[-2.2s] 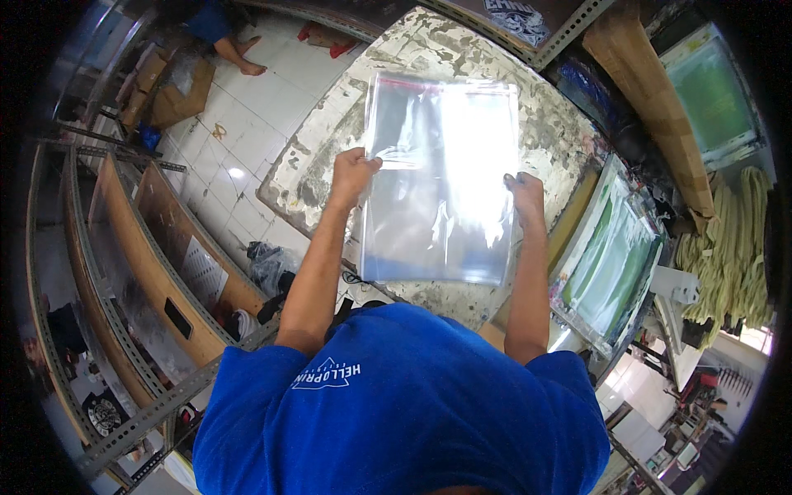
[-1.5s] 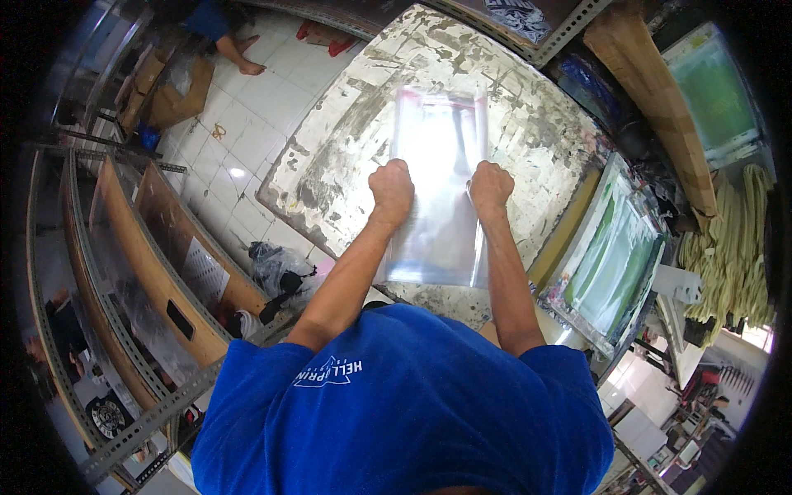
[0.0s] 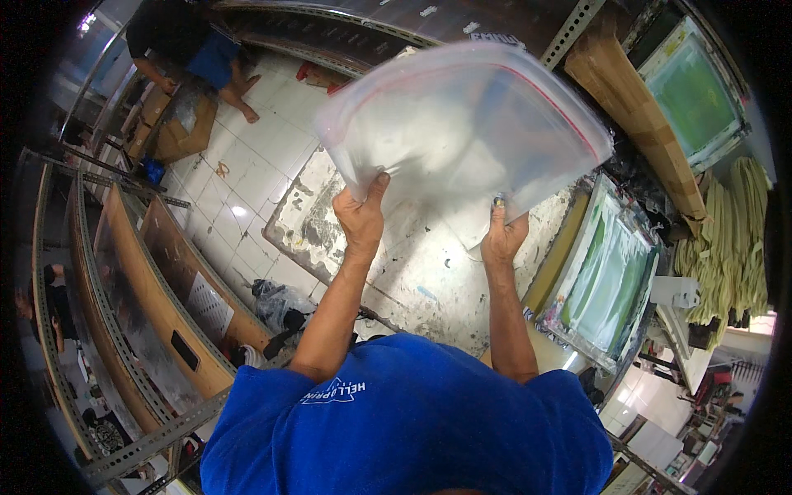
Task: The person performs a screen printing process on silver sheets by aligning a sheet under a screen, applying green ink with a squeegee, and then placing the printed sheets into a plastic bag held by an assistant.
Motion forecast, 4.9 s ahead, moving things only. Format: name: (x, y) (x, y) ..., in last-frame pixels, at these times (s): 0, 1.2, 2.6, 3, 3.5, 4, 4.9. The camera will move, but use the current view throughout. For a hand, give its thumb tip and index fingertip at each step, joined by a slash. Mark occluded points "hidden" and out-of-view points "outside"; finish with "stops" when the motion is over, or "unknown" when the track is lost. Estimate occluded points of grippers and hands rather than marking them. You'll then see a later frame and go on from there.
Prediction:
stack of clear plastic bags: (458, 136) (413, 174) (438, 229) (438, 228) (438, 229) (483, 153) (487, 156)
left hand: (388, 181)/(375, 170) (383, 194)/(382, 197) (356, 203)/(353, 200) (362, 197)/(350, 198) (379, 180)/(372, 178) (383, 157)/(380, 148) (393, 166)/(386, 154)
right hand: (491, 205)/(500, 190) (483, 157)/(496, 143) (499, 280)/(511, 266) (503, 273)/(514, 264) (512, 248)/(513, 245) (542, 234)/(558, 223) (535, 233)/(549, 224)

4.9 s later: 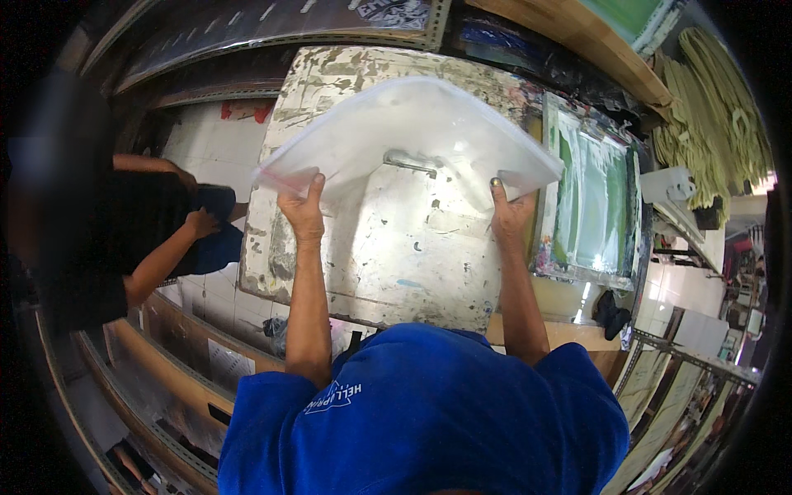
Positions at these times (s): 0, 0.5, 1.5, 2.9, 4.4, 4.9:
stack of clear plastic bags: (411, 126) (403, 122) (416, 275) (457, 293) (472, 282) (466, 279)
left hand: (322, 177)/(311, 168) (316, 162)/(310, 156) (344, 270)/(336, 266) (374, 301)/(369, 298) (381, 300)/(376, 302) (370, 293)/(365, 290)
right hand: (493, 183)/(505, 169) (505, 168)/(520, 151) (492, 261)/(503, 246) (542, 266)/(552, 234) (546, 267)/(569, 226) (546, 278)/(563, 232)

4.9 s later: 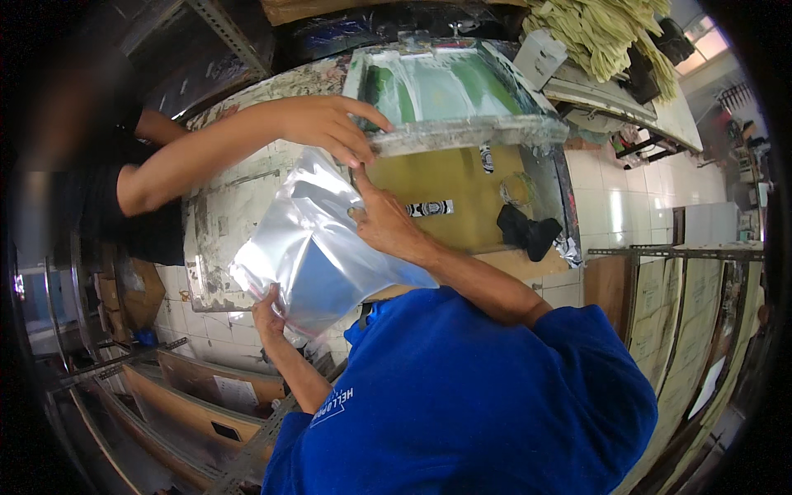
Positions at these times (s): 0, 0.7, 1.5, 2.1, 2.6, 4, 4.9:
stack of clear plastic bags: (322, 245) (385, 153) (385, 159) (384, 159) (388, 160) (394, 159) (394, 157)
left hand: (273, 284)/(273, 284) (312, 145)/(311, 151) (321, 149)/(310, 157) (318, 153)/(308, 160) (318, 147)/(296, 151) (351, 220)/(349, 211) (374, 237)/(357, 227)
right hand: (355, 213)/(362, 163) (449, 126)/(461, 110) (467, 210)/(472, 187) (470, 208)/(476, 191) (474, 204)/(478, 192) (474, 204)/(480, 179) (457, 225)/(464, 214)

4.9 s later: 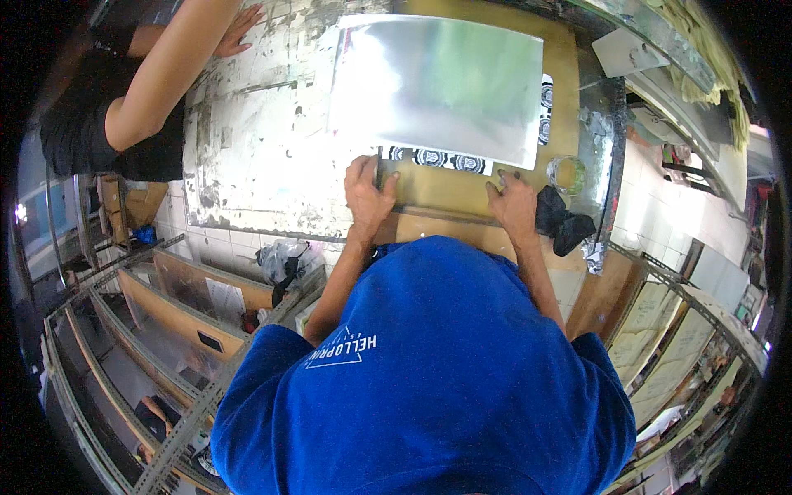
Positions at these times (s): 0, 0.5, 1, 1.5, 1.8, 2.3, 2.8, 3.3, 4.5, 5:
green mesh screen printing frame: (662, 37) (662, 37) (662, 37) (563, 3) (532, 4) (510, 55) (479, 85) (506, 84) (488, 66) (487, 70)
small dark squeegee: hidden hidden hidden hidden hidden hidden hidden hidden (492, 129) (502, 34)
roll of clear tape: (567, 174) (567, 174) (568, 174) (588, 182) stops
left hand: (394, 175)/(378, 160) (413, 181)/(409, 169) (416, 120)/(408, 109) outside outside (430, 140)/(370, 110) (443, 170)/(384, 151) (451, 162)/(403, 136) (447, 160)/(396, 136) (446, 167)/(394, 139)
right hand: (489, 186)/(499, 175) (478, 183)/(483, 165) (545, 197)/(559, 179) (627, 153)/(660, 142) (672, 99)/(695, 77) (659, 124)/(658, 100) outside outside (499, 142)/(485, 96) (505, 41)/(498, 16)

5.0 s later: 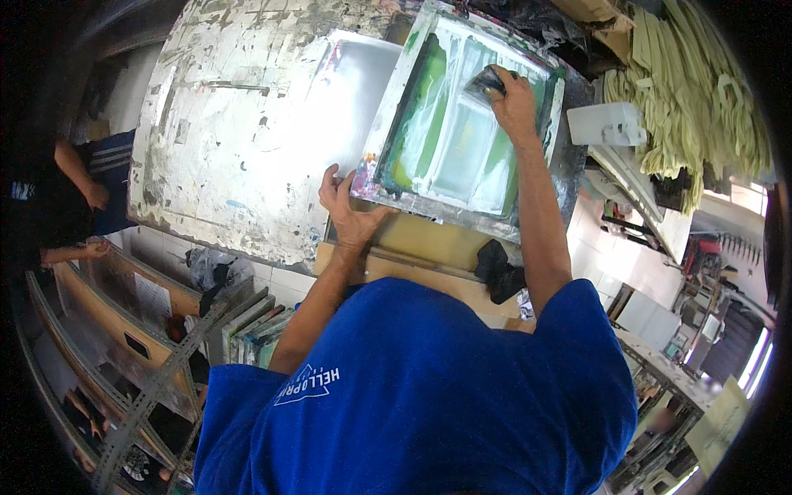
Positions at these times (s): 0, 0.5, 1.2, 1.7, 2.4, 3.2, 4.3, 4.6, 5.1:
green mesh screen printing frame: (460, 118) (478, 114) (508, 24) (507, 23) (480, 62) (460, 117) (477, 63) (503, 25) (514, 28)
small dark squeegee: (485, 84) (479, 184) (609, 67) (590, 83) (564, 104) (459, 145) (554, 104) (618, 69) (616, 56)
clear plastic bag with white logo: hidden hidden (425, 152) (375, 126) (229, 167) stops
clear plastic bag with white logo: hidden hidden hidden hidden hidden hidden (410, 139) (410, 122) (406, 122)
left hand: (400, 208)/(354, 171) (410, 186)/(354, 147) (327, 147)/(317, 144) (231, 129)/(232, 129) (272, 120)/(248, 98) (387, 203)/(353, 169) (353, 132)/(326, 111) (326, 155)/(309, 152) (302, 104)/(295, 99)
right hand: (485, 92)/(487, 66) (473, 191)/(482, 163) (582, 49)/(599, 36) (592, 43)/(607, 25) (539, 106)/(563, 82) (459, 162)/(461, 121) (532, 106)/(560, 81) (587, 41)/(607, 20) (586, 27)/(601, 5)

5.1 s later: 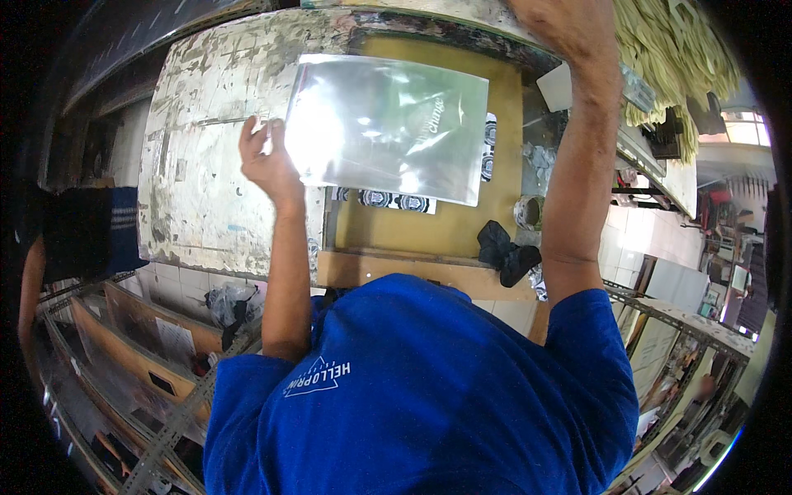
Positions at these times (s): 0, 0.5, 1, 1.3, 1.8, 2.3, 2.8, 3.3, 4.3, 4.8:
green mesh screen printing frame: (458, 12) (443, 4) (428, 29) (431, 92) (434, 108) (431, 109) (438, 97) (456, 3) outside (485, 9)
small dark squeegee: outside outside (521, 27) (469, 132) (434, 157) (453, 72) (456, 151) outside outside hidden
clear plastic bag with white logo: (377, 121) (243, 153) (209, 176) (209, 176) (209, 176) (209, 176) (209, 176) (209, 176) (209, 176) hidden
clear plastic bag with white logo: hidden hidden hidden hidden hidden hidden hidden (352, 129) (387, 125) (390, 124)
left hand: (279, 123)/(274, 120) (182, 198)/(178, 199) (202, 158)/(181, 156) (383, 171)/(329, 123) (375, 204)/(341, 180) (373, 203)/(340, 178) (364, 167)/(324, 143) (326, 363)/(314, 321) (319, 176)/(299, 173) (307, 128)/(301, 123)
right hand: outside outside (490, 28)/(513, 2) (464, 138)/(468, 108) (437, 174)/(431, 136) (456, 78)/(455, 55) (451, 163)/(458, 126) outside outside outside

